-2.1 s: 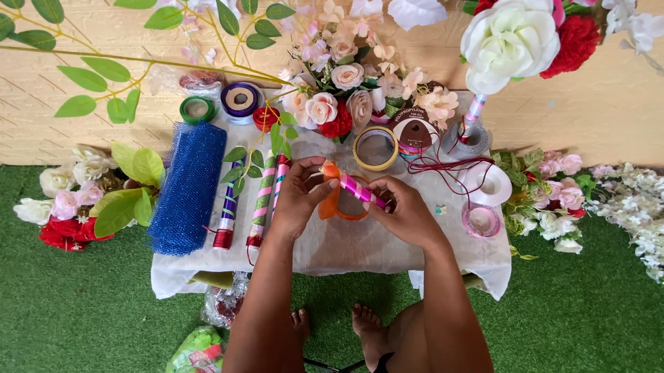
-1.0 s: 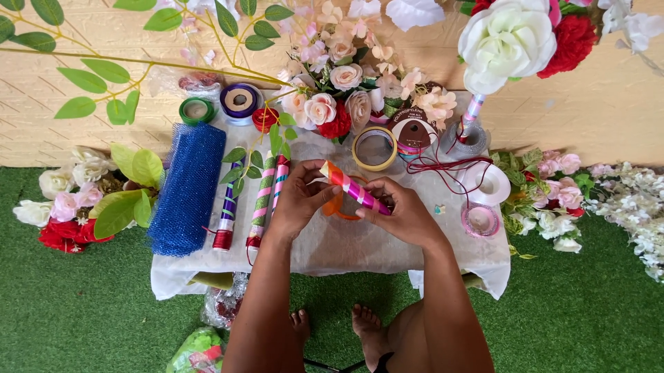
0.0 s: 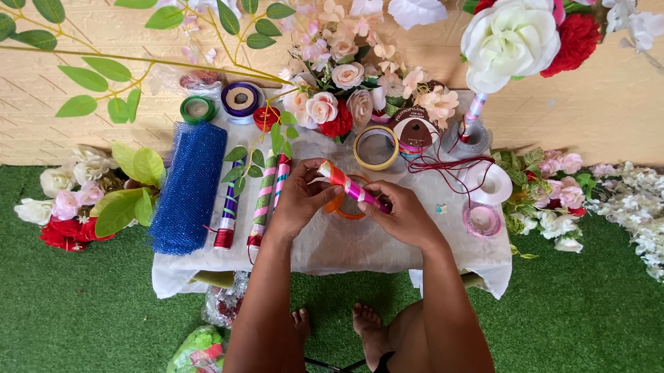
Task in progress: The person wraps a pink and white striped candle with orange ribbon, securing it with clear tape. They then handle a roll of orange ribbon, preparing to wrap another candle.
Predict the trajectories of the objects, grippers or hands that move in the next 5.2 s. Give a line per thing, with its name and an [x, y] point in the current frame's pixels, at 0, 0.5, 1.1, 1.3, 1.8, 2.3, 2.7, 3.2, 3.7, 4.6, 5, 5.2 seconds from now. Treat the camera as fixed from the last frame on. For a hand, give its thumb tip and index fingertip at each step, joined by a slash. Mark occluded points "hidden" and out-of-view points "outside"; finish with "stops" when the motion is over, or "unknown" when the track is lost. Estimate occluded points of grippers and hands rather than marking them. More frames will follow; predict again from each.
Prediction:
left hand: [342, 191]/[330, 164] [345, 194]/[332, 164] [344, 195]/[332, 164] [345, 195]/[333, 163] [346, 198]/[335, 163] [349, 200]/[337, 163] [348, 199]/[334, 160] [347, 200]/[335, 161] [349, 202]/[336, 158] stops

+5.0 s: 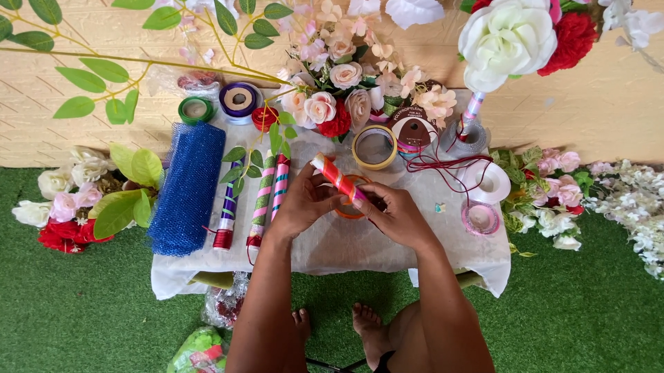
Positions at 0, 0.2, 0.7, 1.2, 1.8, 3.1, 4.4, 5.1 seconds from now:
right hand: [358, 202]/[354, 193] [350, 210]/[351, 190] [354, 208]/[355, 187] [356, 206]/[358, 186] [351, 207]/[352, 184] [349, 206]/[347, 179] [353, 204]/[354, 190] [355, 212]/[359, 187]

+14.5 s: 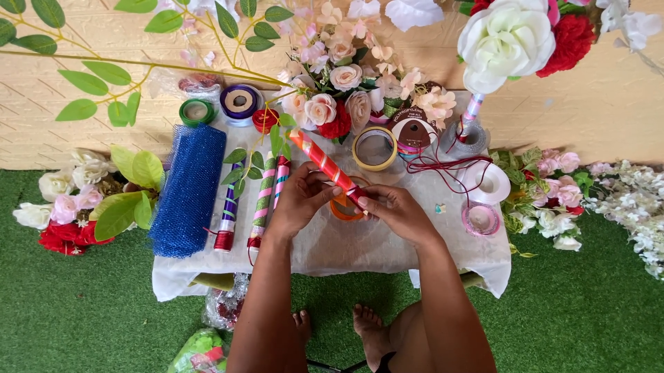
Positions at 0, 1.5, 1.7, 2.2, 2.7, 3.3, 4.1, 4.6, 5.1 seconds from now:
pink and white striped candle: [328, 169] [330, 170] [331, 171] [332, 166] [333, 167] [371, 177] [403, 191] [402, 193] [388, 198]
roll of orange ribbon: [349, 199] [348, 200] [348, 198] [348, 199] [349, 199] [335, 199] [349, 199] stops
left hand: [345, 192]/[336, 167] [343, 192]/[333, 168] [343, 192]/[334, 168] [346, 192]/[335, 170] [350, 192]/[336, 171] [333, 203]/[323, 190] [328, 213]/[325, 203] [323, 215]/[321, 211] [325, 216]/[324, 212]
right hand: [357, 202]/[352, 195] [347, 213]/[344, 198] [356, 198]/[358, 181] [346, 198]/[349, 184] [351, 195]/[350, 177] [380, 194]/[376, 184] [409, 214]/[407, 203] [409, 211]/[408, 201] [396, 218]/[396, 204]

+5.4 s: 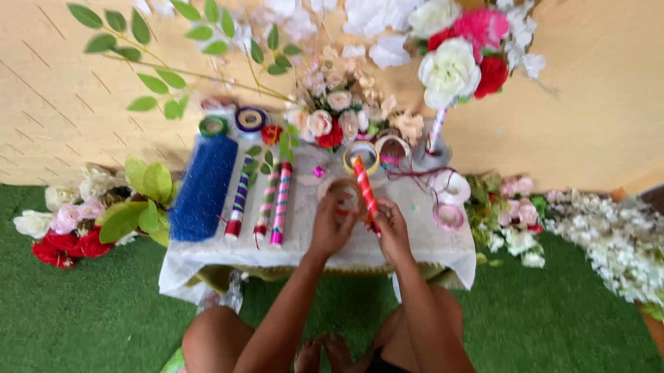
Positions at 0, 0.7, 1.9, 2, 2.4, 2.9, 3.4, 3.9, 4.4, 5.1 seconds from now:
pink and white striped candle: [366, 194] [336, 191] stops
right hand: [374, 212]/[377, 202] [347, 212]/[352, 201] [352, 218]/[355, 208] [353, 217]/[356, 207] [352, 216]/[356, 207] [352, 216]/[356, 207] [349, 213]/[352, 204] [350, 210]/[350, 200] [354, 209]/[349, 205] [352, 220]/[350, 209]

